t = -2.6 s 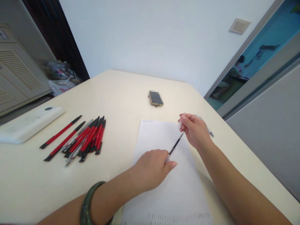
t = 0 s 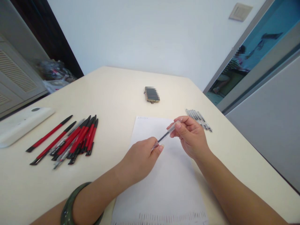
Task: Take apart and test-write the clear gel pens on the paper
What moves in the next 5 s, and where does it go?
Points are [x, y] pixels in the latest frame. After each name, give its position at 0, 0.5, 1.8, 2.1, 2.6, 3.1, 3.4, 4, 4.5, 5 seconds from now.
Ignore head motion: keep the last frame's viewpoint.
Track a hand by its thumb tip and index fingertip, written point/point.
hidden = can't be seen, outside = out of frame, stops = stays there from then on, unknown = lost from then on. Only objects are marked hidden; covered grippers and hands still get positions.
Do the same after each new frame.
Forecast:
translucent pen grip section: [174, 127] [174, 127] [172, 128] [171, 128] [171, 129] stops
left hand: [162, 145]/[155, 154] [161, 144]/[154, 154] [161, 143]/[157, 153] [160, 139]/[156, 152] [160, 143]/[158, 148] [158, 138]/[156, 150] [160, 141]/[157, 143] [160, 142]/[157, 146] [158, 139]/[156, 150] [158, 139]/[156, 152]
right hand: [177, 125]/[177, 123] [177, 125]/[177, 123] [174, 126]/[174, 125] [175, 125]/[174, 125] [176, 124]/[173, 126] stops

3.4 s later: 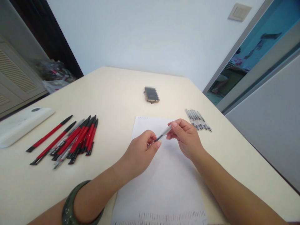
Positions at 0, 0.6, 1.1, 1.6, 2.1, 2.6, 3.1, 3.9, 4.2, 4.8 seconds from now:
clear gel pen: [158, 139] [159, 139] [159, 138] [159, 139] [160, 140] [160, 139] [160, 141] [162, 146] [156, 140] [186, 121]
translucent pen grip section: [168, 130] [168, 130] [168, 130] [168, 130] [168, 131] [168, 131] [168, 133] [167, 135] [153, 123] [175, 129]
left hand: [159, 141]/[156, 143] [159, 142]/[156, 145] [157, 139]/[155, 150] [157, 139]/[155, 151] [161, 143]/[157, 146] [160, 142]/[157, 150] [160, 144]/[157, 152] [162, 149]/[156, 160] [159, 138]/[160, 147] [166, 155]/[165, 159]
right hand: [173, 124]/[170, 128] [173, 124]/[170, 128] [174, 124]/[171, 127] [174, 124]/[171, 127] [173, 124]/[171, 127] [173, 124]/[171, 128] [173, 125]/[172, 131] [173, 126]/[169, 130] [168, 134]/[166, 125] [198, 111]/[191, 112]

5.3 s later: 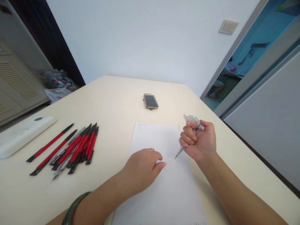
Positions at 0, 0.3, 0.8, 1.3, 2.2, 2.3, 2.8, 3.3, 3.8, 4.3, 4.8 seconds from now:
clear gel pen: [189, 140] [188, 140] [188, 137] [161, 122] [163, 122] [163, 124] [164, 123] [162, 126] stops
translucent pen grip section: [180, 152] [179, 151] [179, 146] [154, 122] [154, 122] [153, 123] [155, 125] [153, 128] stops
left hand: [163, 163]/[162, 163] [162, 162]/[161, 160] [167, 192]/[162, 156] [170, 192]/[163, 157] unknown
right hand: [200, 123]/[193, 126] [202, 120]/[193, 125] [198, 120]/[189, 123] [169, 120]/[163, 123] [165, 117]/[158, 121] [160, 120]/[157, 123] [154, 123]/[154, 128] [154, 127]/[152, 129] stops

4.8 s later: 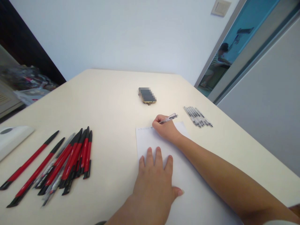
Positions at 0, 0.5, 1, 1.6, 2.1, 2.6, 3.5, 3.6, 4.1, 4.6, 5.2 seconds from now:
clear gel pen: [165, 121] [165, 121] [166, 120] [166, 121] [180, 117] [198, 121] [211, 121] [206, 120] [207, 112] [192, 114] hidden
translucent pen grip section: [157, 125] [156, 125] [157, 125] [157, 125] [167, 119] [194, 134] [194, 131] [194, 132] [193, 116] [185, 111] hidden
right hand: [156, 124]/[156, 127] [155, 124]/[155, 127] [156, 123]/[157, 126] [156, 123]/[156, 126] [168, 115]/[168, 119] [205, 110]/[194, 112] [236, 106]/[218, 124] [225, 106]/[210, 119] [215, 107]/[213, 108] [195, 116]/[196, 115] [192, 119]/[195, 119]

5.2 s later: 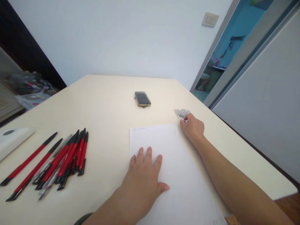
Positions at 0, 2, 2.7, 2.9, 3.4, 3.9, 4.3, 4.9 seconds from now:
clear gel pen: [53, 156] hidden [158, 147] [157, 145] [157, 154] [158, 156] [158, 158] [158, 153]
translucent pen grip section: [67, 140] hidden [156, 128] [152, 128] [148, 137] stops
right hand: [183, 121]/[186, 120] [158, 147]/[160, 148] [159, 144]/[156, 147] [158, 145]/[157, 148] [158, 151]/[153, 159] [158, 155]/[158, 162] [156, 157]/[161, 160] [157, 150]/[155, 155]

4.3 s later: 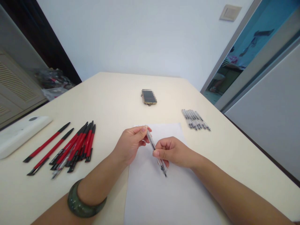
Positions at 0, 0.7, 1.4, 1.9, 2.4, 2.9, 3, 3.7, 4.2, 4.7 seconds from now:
translucent pen grip section: [150, 137] [149, 135] [148, 133] [148, 133] [148, 133] [148, 133] [148, 133] [150, 129] [145, 124] [138, 121]
left hand: [148, 128]/[151, 132] [146, 126]/[151, 130] [146, 126]/[150, 129] [146, 125]/[150, 129] [146, 126]/[149, 129] [145, 126]/[149, 130] [145, 126]/[149, 129] [151, 131]/[154, 128] [147, 127]/[148, 128] [141, 123]/[142, 124]
right hand: [155, 153]/[161, 158] [157, 147]/[155, 152] [157, 149]/[156, 151] [157, 150]/[156, 151] [157, 148]/[156, 153] [156, 147]/[156, 154] [156, 150]/[157, 153] [156, 147]/[155, 150] [155, 150]/[151, 150] [155, 151]/[155, 152]

